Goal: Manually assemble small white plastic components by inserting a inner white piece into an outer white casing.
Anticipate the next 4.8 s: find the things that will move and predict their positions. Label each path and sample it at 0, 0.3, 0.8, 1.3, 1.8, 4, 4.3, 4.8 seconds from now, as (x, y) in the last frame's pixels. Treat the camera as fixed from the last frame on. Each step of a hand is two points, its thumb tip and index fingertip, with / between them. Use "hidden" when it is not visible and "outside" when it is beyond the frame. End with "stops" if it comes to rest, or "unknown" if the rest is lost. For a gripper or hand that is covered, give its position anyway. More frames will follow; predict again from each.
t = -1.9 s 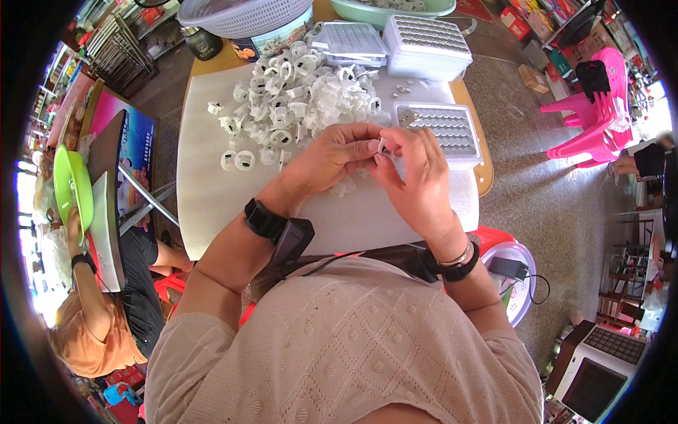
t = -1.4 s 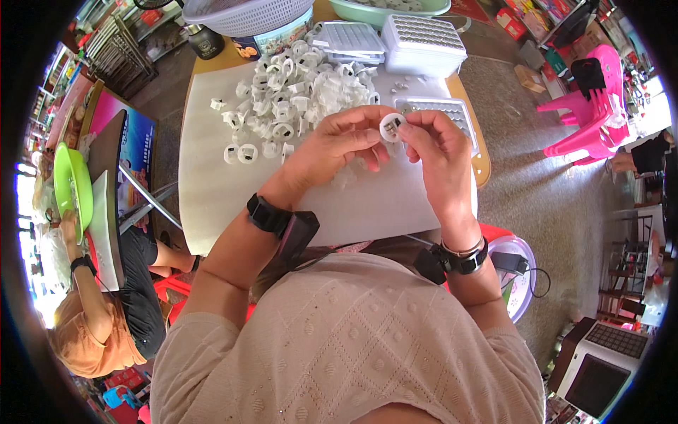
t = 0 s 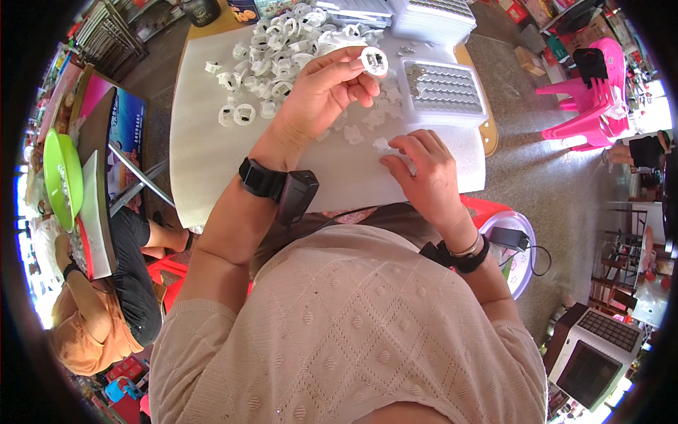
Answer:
white round plastic ring casing: (374, 61) (376, 65) (391, 88) (396, 91) (393, 89) hidden hidden hidden
white round plastic ring casing: hidden hidden hidden hidden hidden (363, 131) (379, 115) (390, 111)
small translucent white plastic cover: (381, 144) (386, 144) (400, 89) (399, 92) (393, 88) hidden hidden hidden
left hand: (353, 63)/(377, 56) (354, 67)/(379, 61) (376, 85)/(396, 77) (383, 93)/(400, 85) (387, 98)/(395, 82) (342, 135)/(359, 124) (363, 118)/(372, 102) (379, 107)/(386, 95)
right hand: (394, 158)/(398, 149) (394, 154)/(397, 146) (417, 104)/(419, 93) (413, 104)/(418, 91) (405, 98)/(412, 86) (380, 129)/(375, 121) (396, 118)/(392, 114) (409, 119)/(404, 104)

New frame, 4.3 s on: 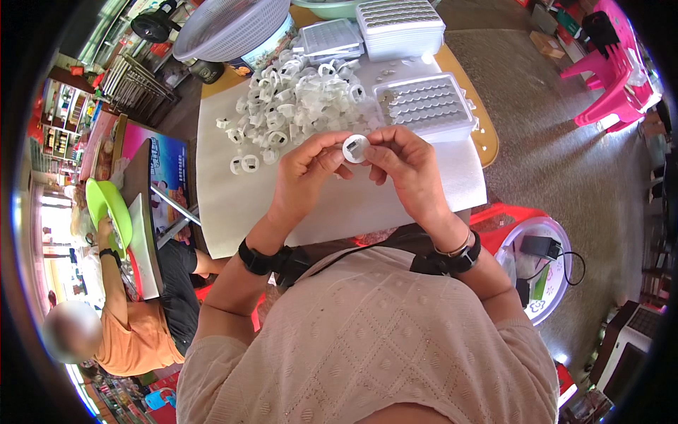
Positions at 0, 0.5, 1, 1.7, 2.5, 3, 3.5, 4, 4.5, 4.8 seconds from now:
white round plastic ring casing: (356, 148) (363, 143) (345, 137) (320, 117) (350, 122) (349, 127) (338, 114) (348, 120) (351, 127) (356, 132)
silver button battery: hidden hidden hidden hidden hidden hidden hidden (366, 111) (353, 127) (357, 131)
left hand: (341, 154)/(350, 137) (349, 143)/(360, 127) (331, 139)/(349, 124) (311, 120)/(324, 108) (333, 122)/(354, 109) (333, 123)/(353, 113) (322, 116)/(344, 103) (330, 122)/(350, 108) (339, 128)/(358, 114) (341, 131)/(363, 121)
right hand: (370, 148)/(368, 144) (382, 148)/(374, 133) (415, 102)/(412, 94) (386, 99)/(383, 92) (364, 122)/(361, 119) (366, 115)/(375, 107) (413, 110)/(413, 105) (376, 119)/(378, 111) (363, 128)/(364, 121) (362, 132)/(364, 123)

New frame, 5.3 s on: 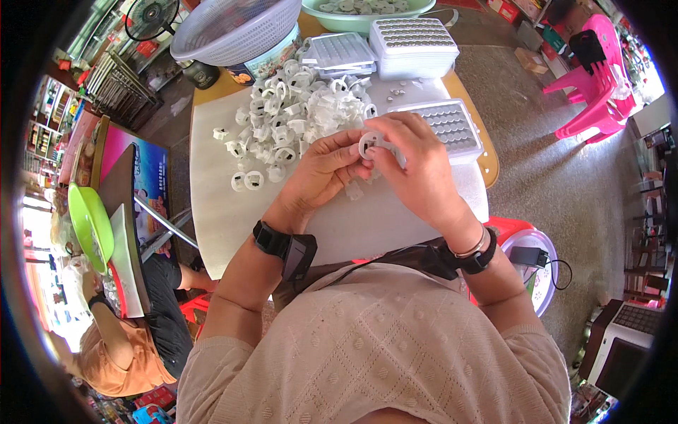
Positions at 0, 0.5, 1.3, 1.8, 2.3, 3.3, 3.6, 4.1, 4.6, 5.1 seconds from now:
white round plastic ring casing: (371, 145) (364, 145) (372, 148) (370, 139) (345, 122) (345, 121) (347, 121) (355, 129) (367, 146) (370, 150)
small translucent white plastic cover: hidden hidden hidden hidden hidden (366, 204) (366, 204) (378, 180) (370, 148) (372, 151)
left hand: (353, 144)/(369, 133) (353, 146)/(371, 141) (357, 139)/(375, 137) (358, 139)/(374, 125) (331, 126)/(351, 117) (329, 125)/(349, 123) (331, 125)/(351, 124) (339, 134)/(358, 121) (354, 149)/(369, 132) (358, 151)/(372, 136)
right hand: (380, 151)/(377, 126) (374, 151)/(375, 134) (373, 160)/(371, 135) (386, 138)/(384, 136) (375, 178)/(375, 174) (381, 207)/(380, 198) (385, 205)/(380, 197) (396, 186)/(395, 179) (389, 155)/(388, 145) (389, 157)/(390, 148)

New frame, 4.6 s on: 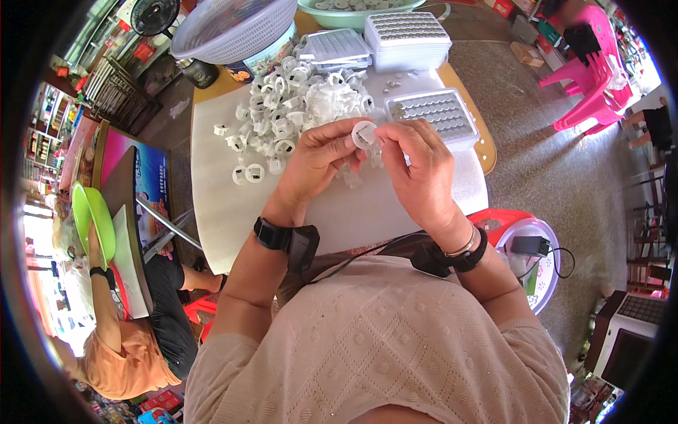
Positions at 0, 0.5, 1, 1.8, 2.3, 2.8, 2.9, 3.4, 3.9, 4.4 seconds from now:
white round plastic ring casing: (364, 135) (367, 138) (368, 132) (358, 136) (326, 104) hidden hidden hidden hidden hidden
white round plastic ring casing: (254, 173) (254, 173) (254, 173) (254, 173) (254, 173) (254, 173) (254, 173) (257, 165) (259, 157) (296, 152)
small translucent white plastic cover: (368, 135) (370, 138) (368, 131) (358, 135) (325, 104) hidden hidden hidden hidden hidden
left hand: (352, 137)/(367, 121) (356, 139)/(370, 125) (359, 139)/(366, 122) (357, 143)/(355, 131) (326, 114)/(327, 103) (306, 67)/(311, 63) (265, 110)/(267, 102) (286, 166)/(282, 147) (264, 163)/(262, 147) (282, 157)/(294, 135)
right hand: (386, 142)/(385, 131) (386, 144)/(387, 134) (381, 140)/(383, 128) (372, 144)/(375, 127) (374, 169)/(372, 146) (376, 183)/(371, 177) (375, 185)/(370, 178) unknown

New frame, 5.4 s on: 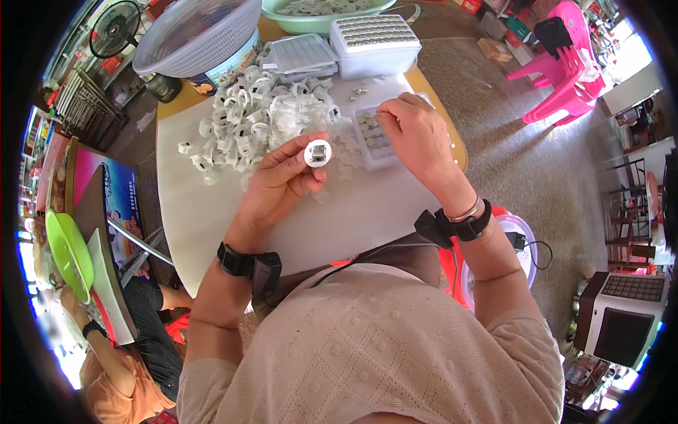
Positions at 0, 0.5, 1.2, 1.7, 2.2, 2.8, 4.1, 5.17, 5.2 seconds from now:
white round plastic ring casing: (317, 154) (318, 157) (319, 168) (324, 172) (324, 165) (321, 158) (327, 175) (321, 170) (321, 169)
silver button battery: hidden (355, 128) (327, 167) (329, 170) (328, 165) hidden hidden hidden hidden
silver button battery: hidden hidden hidden hidden hidden (332, 152) (331, 172) (328, 167) (328, 166)
left hand: (303, 153)/(320, 133) (304, 153)/(326, 140) (307, 149)/(331, 164) (313, 155)/(332, 174) (309, 156)/(331, 155) (307, 152)/(330, 148) (320, 162)/(340, 162) (311, 158)/(331, 158) (311, 158)/(331, 158)
right hand: (386, 115)/(387, 115) (366, 131)/(368, 128) (340, 163)/(339, 160) (336, 170)/(340, 160) (381, 104)/(378, 100) (345, 155)/(345, 150) (338, 177)/(345, 167) (337, 164)/(338, 159) (337, 163)/(337, 158)

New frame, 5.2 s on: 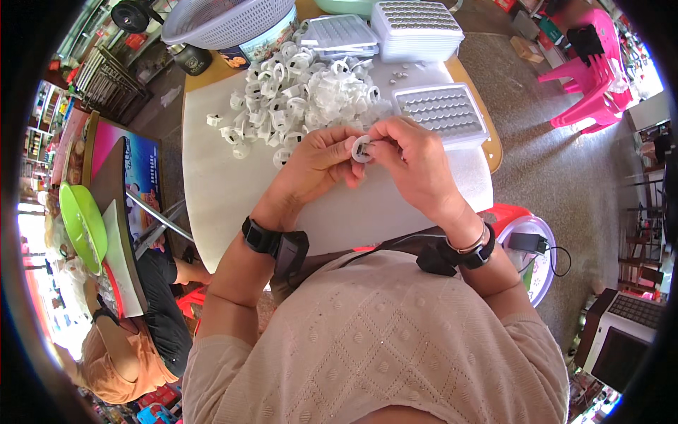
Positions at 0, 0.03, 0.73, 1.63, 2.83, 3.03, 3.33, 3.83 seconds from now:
white round plastic ring casing: (362, 148) (362, 147) (354, 140) (354, 144) (331, 108) (331, 107) (331, 107) (346, 118)
small translucent white plastic cover: hidden hidden hidden hidden hidden (374, 186) (374, 186) (380, 161)
left hand: (350, 137)/(369, 139) (350, 137)/(369, 138) (348, 131)/(364, 135) (336, 123)/(364, 129) (315, 114)/(332, 101) (315, 114)/(332, 100) (315, 114)/(332, 100) (329, 124)/(345, 108)
right hand: (376, 145)/(377, 140) (376, 144)/(376, 139) (365, 143)/(364, 127) (372, 139)/(369, 123) (379, 171)/(378, 167) (392, 192)/(388, 185) (392, 188)/(393, 181) (397, 173)/(395, 167)

